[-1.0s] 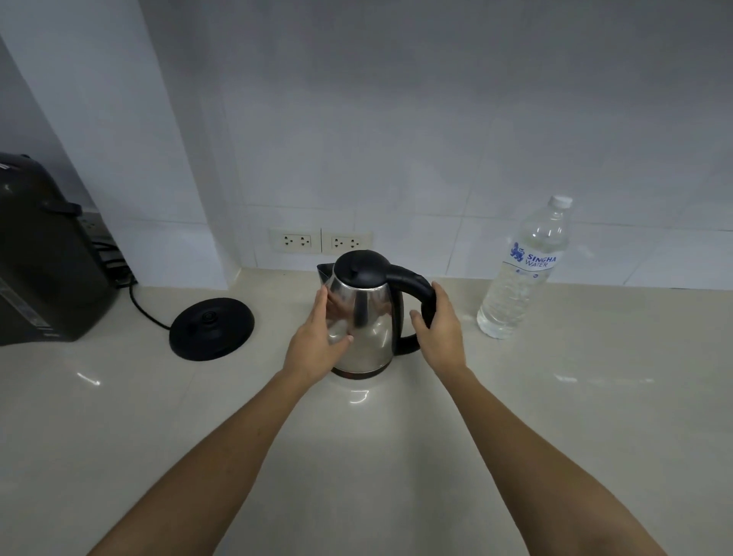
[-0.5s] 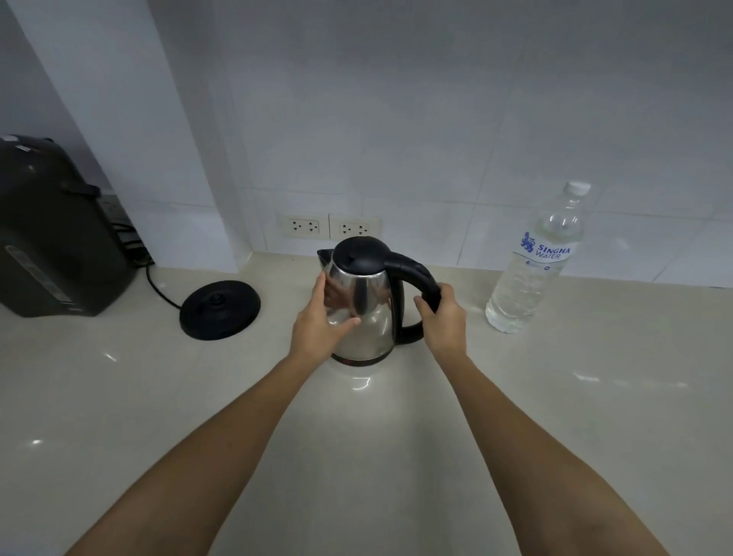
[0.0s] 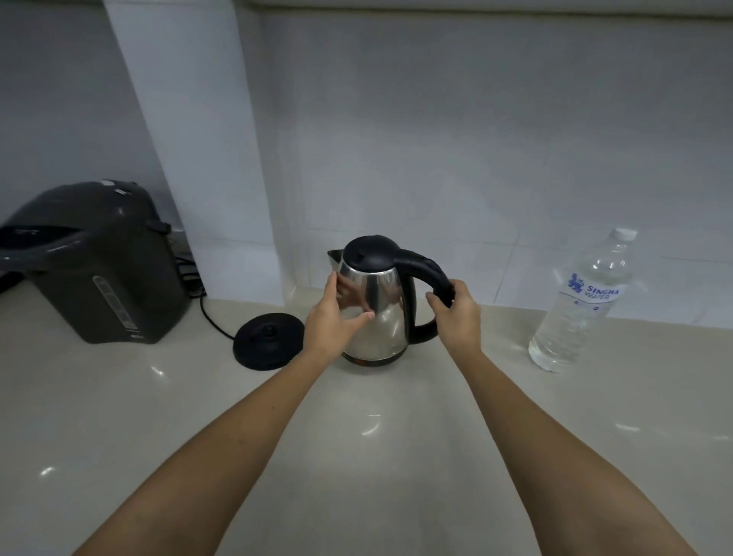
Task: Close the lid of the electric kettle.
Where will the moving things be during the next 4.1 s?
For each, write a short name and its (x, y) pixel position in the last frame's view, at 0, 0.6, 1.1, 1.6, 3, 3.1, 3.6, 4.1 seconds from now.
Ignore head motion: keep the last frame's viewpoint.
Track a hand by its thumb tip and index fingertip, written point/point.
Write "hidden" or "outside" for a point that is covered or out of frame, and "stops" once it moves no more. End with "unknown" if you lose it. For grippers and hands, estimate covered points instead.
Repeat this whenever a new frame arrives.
stainless steel electric kettle with black handle: (377, 302) (273, 290) (262, 296) (256, 301) stops
left hand: (375, 314)/(354, 286) (264, 293)/(252, 276) (257, 293)/(244, 278) (248, 301)/(237, 285) (256, 317)/(224, 275) stops
right hand: (432, 292)/(439, 287) (320, 286)/(333, 282) (310, 296)/(322, 293) (304, 301)/(315, 295) (304, 290)/(321, 256) (301, 289)/(317, 255) (292, 283)/(313, 254) (284, 283)/(306, 252)

